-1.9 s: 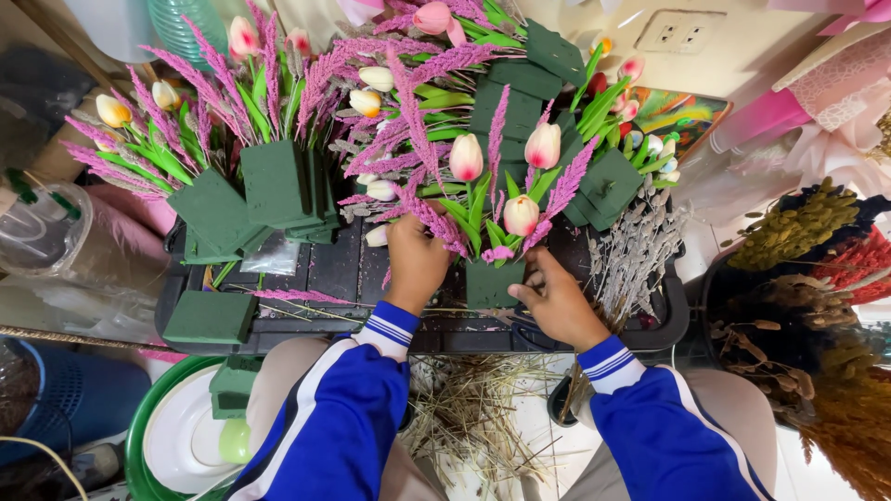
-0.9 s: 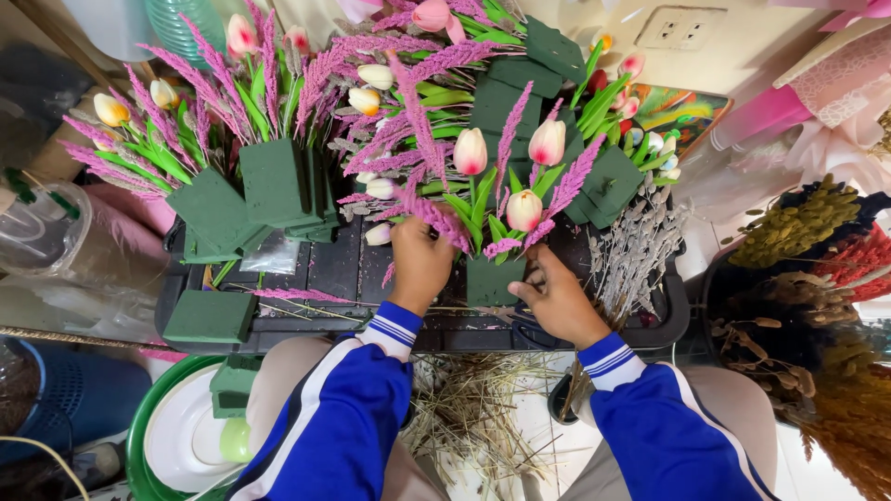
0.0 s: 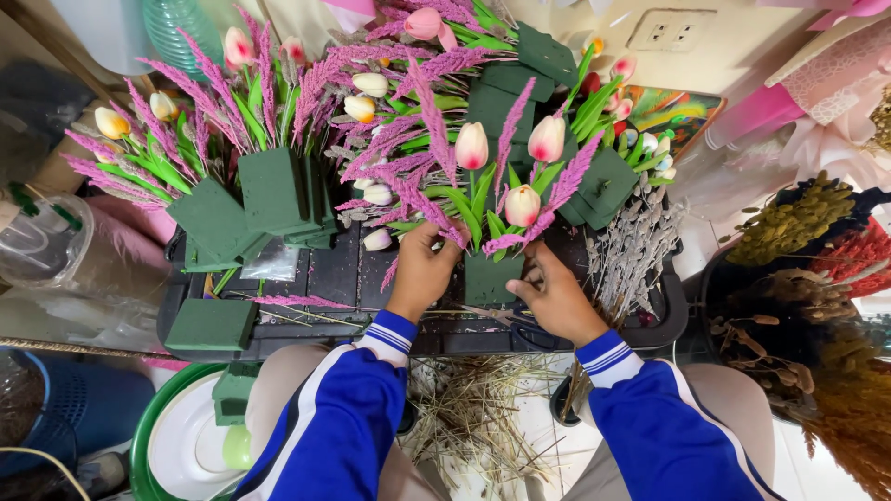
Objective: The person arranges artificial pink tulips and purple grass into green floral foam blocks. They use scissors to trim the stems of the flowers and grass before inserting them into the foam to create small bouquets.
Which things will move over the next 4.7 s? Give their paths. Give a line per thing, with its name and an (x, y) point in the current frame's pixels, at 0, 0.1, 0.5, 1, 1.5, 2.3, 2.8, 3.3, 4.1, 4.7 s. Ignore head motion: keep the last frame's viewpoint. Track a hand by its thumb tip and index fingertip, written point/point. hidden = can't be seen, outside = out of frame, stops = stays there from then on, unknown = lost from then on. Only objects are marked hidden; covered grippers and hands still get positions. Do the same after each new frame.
green foam block with pink tulips and purple grass: (494, 234) (494, 233) (502, 236) (492, 240) (495, 242) (496, 241) (495, 239) (494, 239) (493, 222) (481, 208)
left hand: (464, 232)/(466, 225) (466, 232)/(467, 228) (466, 240)/(469, 236) (458, 252)/(464, 253) (463, 254)/(466, 256) (460, 258)/(466, 258) (465, 260)/(466, 258) (464, 260)/(464, 260) (488, 277)/(479, 249) (472, 260)/(467, 244)
right hand: (514, 282)/(517, 259) (513, 283)/(517, 261) (522, 280)/(525, 259) (503, 288)/(512, 259) (508, 289)/(515, 259) (509, 289)/(520, 252) (507, 289)/(515, 256) (506, 288)/(514, 258) (508, 282)/(511, 263) (532, 267)/(534, 250)

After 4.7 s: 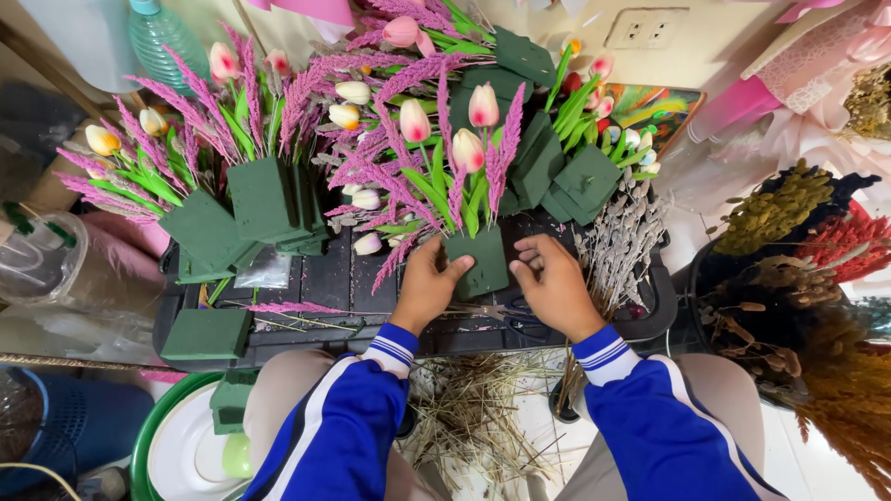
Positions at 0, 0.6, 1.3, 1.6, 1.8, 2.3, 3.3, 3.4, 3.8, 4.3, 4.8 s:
green foam block with pink tulips and purple grass: (466, 209) (414, 191) (389, 194) (388, 194) (390, 193) (406, 201) (467, 208) (474, 213) (510, 231) stops
dark-handled scissors: (505, 315) (511, 312) (481, 311) (478, 320) (477, 321) (483, 326) (527, 274) (526, 273) (538, 289) stops
left hand: (460, 260)/(455, 245) (399, 233)/(404, 193) (393, 232)/(419, 216) (395, 230)/(419, 218) (398, 228)/(419, 219) (406, 232)/(423, 218) (454, 250)/(454, 232) (456, 254)/(453, 236) (478, 265)/(476, 249) (486, 269)/(487, 253) (487, 275)/(489, 258)
right hand: (517, 264)/(519, 247) (528, 319)/(516, 294) (486, 330)/(475, 319) (481, 333)/(467, 337) (480, 335)/(467, 338) (479, 338)/(470, 339) (531, 293)/(542, 282) (530, 275)/(537, 268) (540, 254)/(529, 232) (554, 249)/(540, 242) (541, 243)/(531, 235)

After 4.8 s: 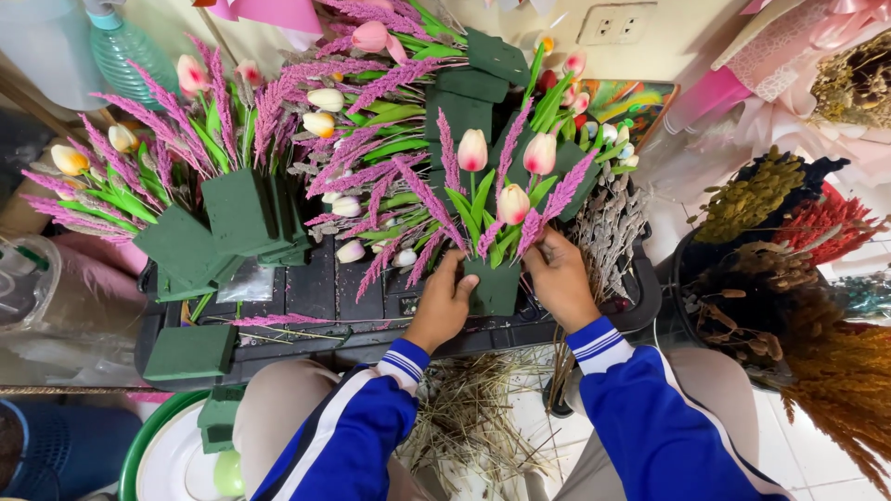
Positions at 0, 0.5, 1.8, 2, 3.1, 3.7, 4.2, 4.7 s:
green foam block with pink tulips and purple grass: (490, 237) (480, 224) (494, 234) (492, 235) (474, 221) (488, 225) stops
left hand: (472, 276)/(473, 259) (482, 270)/(475, 255) (489, 285)/(480, 266) (488, 286)/(481, 267) (471, 268)/(467, 251) (471, 273)/(470, 252) stops
right hand: (524, 241)/(513, 234) (504, 256)/(501, 254) (507, 235)/(505, 239) (502, 236)/(500, 239) (501, 248)/(504, 251) (513, 243)/(514, 247) (539, 222)/(535, 226) (536, 223)/(531, 226)

